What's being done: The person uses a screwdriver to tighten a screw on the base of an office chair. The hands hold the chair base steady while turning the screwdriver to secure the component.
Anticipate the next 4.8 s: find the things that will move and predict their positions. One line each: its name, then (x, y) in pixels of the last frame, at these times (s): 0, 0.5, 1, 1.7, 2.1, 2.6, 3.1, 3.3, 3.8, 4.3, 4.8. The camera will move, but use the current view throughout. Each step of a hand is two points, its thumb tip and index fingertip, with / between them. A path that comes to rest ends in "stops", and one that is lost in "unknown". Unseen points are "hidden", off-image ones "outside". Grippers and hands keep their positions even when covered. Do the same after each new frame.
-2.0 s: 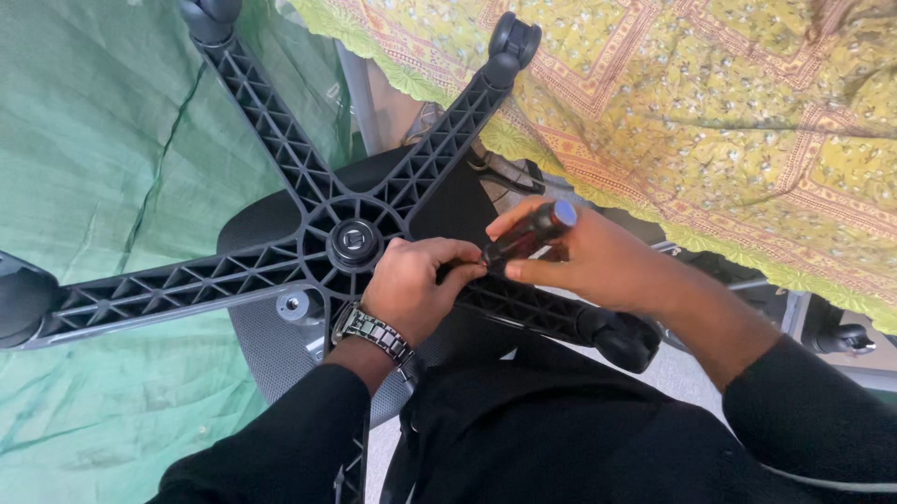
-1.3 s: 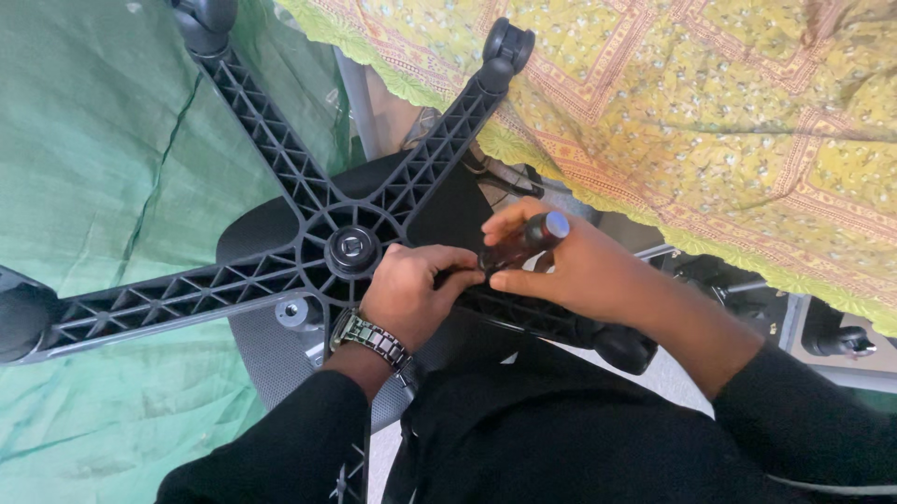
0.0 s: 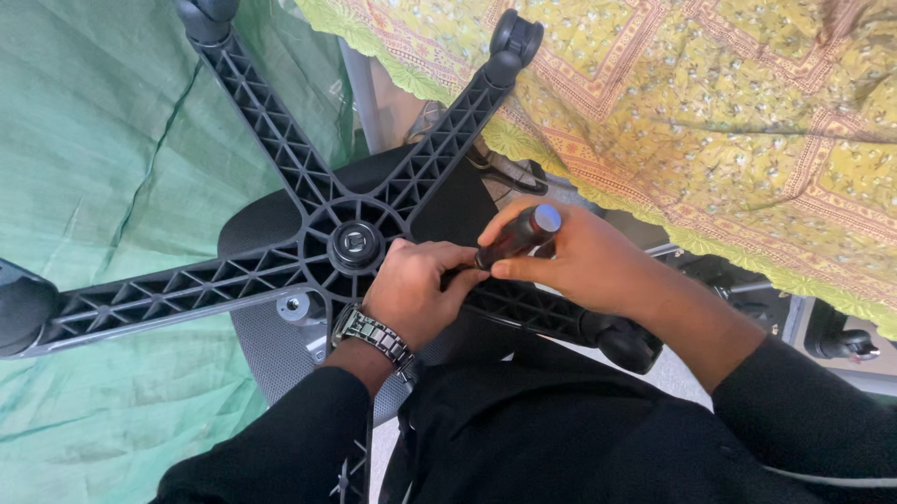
right hand: (493, 278)/(490, 249) (485, 287)/(502, 250) (495, 293)/(494, 250) (484, 284)/(505, 248) (487, 286)/(504, 250) (491, 286)/(482, 245) (492, 287)/(498, 253) (487, 296)/(477, 244) (488, 286)/(491, 254) stops

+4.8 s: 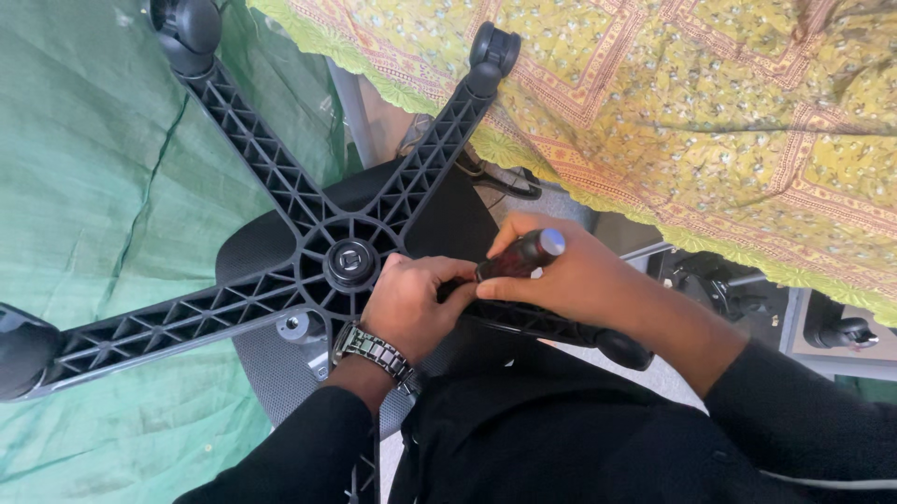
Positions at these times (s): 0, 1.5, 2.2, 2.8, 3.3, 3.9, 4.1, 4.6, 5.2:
red and black screwdriver: (520, 256) (528, 258) (529, 256) (524, 247) (554, 225) (601, 239) (622, 242) (597, 268) (577, 255)
left hand: (475, 287)/(475, 276) (478, 288)/(477, 277) (477, 289)/(476, 277) (479, 285)/(475, 273) (473, 287)/(472, 269) (474, 285)/(472, 277) (474, 281)/(471, 275) (468, 277)/(471, 267) (517, 291)/(508, 279)
right hand: (492, 295)/(498, 261) (498, 295)/(521, 273) (497, 298)/(513, 262) (496, 287)/(497, 255) (523, 258)/(528, 235) (564, 262)/(573, 240) (581, 262)/(588, 239) (565, 295)/(569, 268) (549, 287)/(547, 248)

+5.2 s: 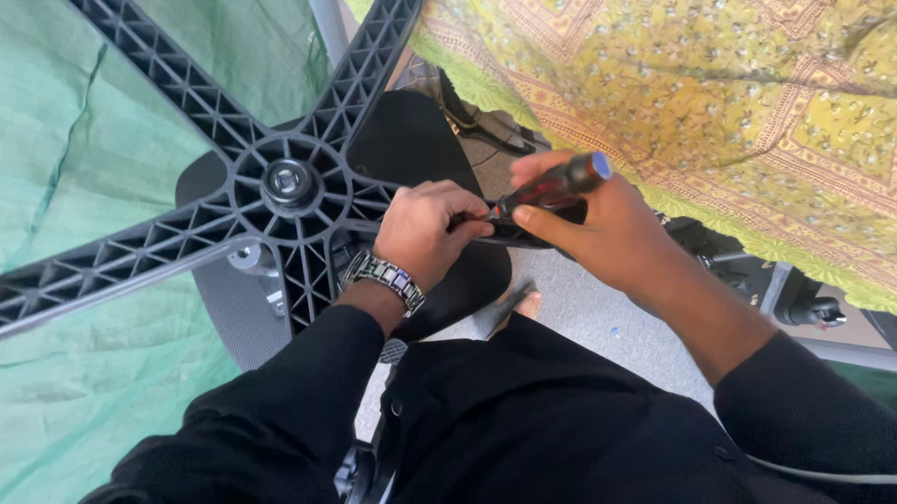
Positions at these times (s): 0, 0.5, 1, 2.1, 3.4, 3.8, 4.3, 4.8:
right hand: (518, 219)/(521, 179) (520, 224)/(512, 180) (516, 229)/(508, 205) (516, 218)/(505, 197) (515, 219)/(498, 179) (512, 213)/(492, 182) (514, 223)/(518, 200) (517, 216)/(506, 194)

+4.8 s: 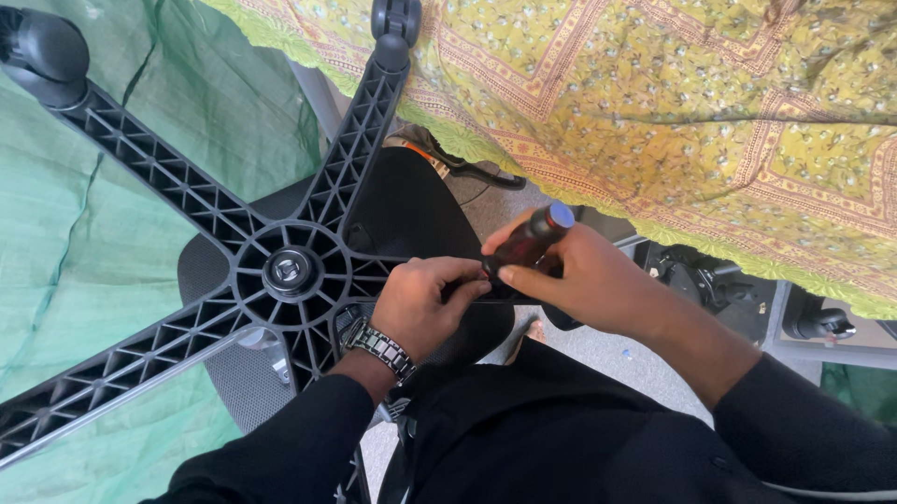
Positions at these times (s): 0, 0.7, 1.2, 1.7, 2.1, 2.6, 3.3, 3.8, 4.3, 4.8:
right hand: (508, 279)/(496, 256) (499, 280)/(505, 260) (504, 280)/(491, 251) (506, 279)/(498, 254) (501, 276)/(485, 256) (504, 284)/(492, 247) (499, 279)/(491, 236) (494, 273)/(487, 251) (503, 272)/(511, 253) (496, 274)/(494, 236)

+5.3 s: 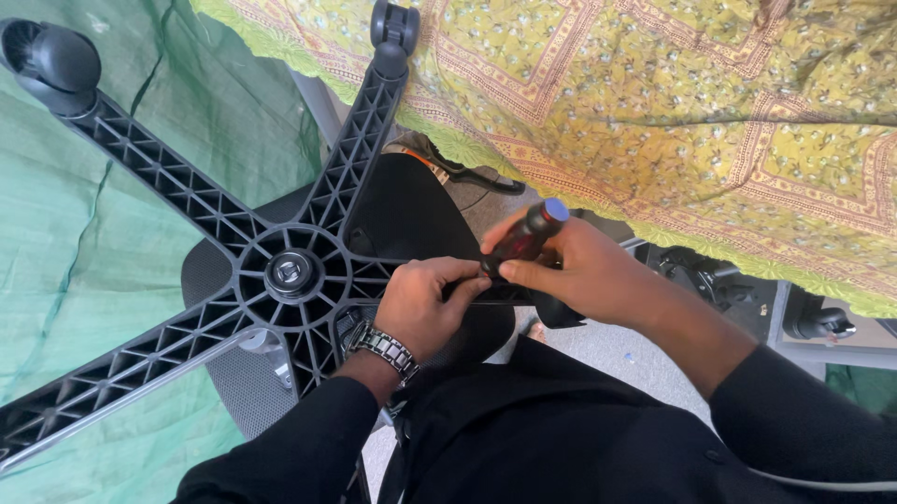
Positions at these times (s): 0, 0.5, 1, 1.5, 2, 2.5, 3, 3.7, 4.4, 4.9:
red and black screwdriver: (526, 237) (535, 244) (534, 238) (536, 239) (535, 233) (543, 243) (538, 234) (540, 249) (534, 233) (540, 240)
right hand: (499, 275)/(488, 250) (503, 282)/(519, 261) (500, 285)/(497, 244) (500, 278)/(492, 256) (506, 280)/(513, 253) (509, 282)/(527, 267) (497, 280)/(493, 247) (509, 290)/(531, 273) (500, 276)/(500, 253) (509, 283)/(530, 270)

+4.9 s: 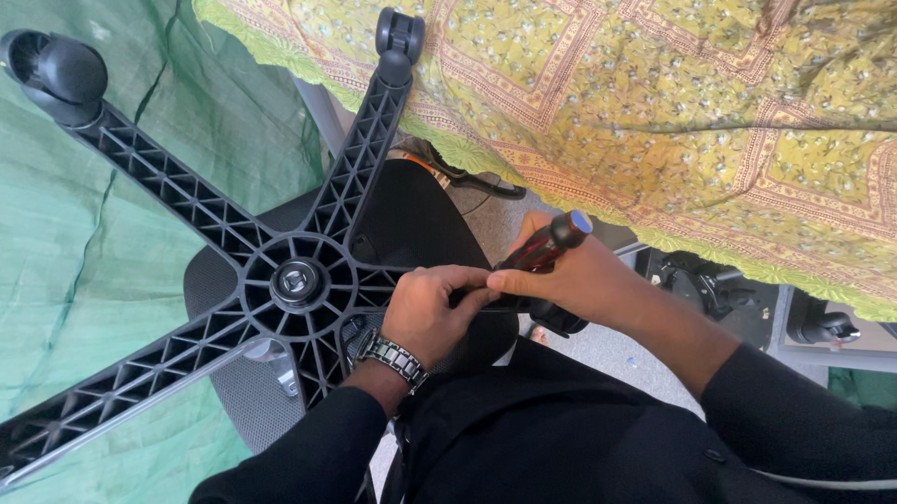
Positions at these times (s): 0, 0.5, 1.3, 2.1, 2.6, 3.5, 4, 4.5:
right hand: (512, 290)/(532, 277) (500, 288)/(498, 258) (505, 274)/(497, 245) (505, 273)/(496, 242) (501, 269)/(496, 254) (508, 280)/(526, 267) (503, 286)/(517, 273) (503, 280)/(491, 246)

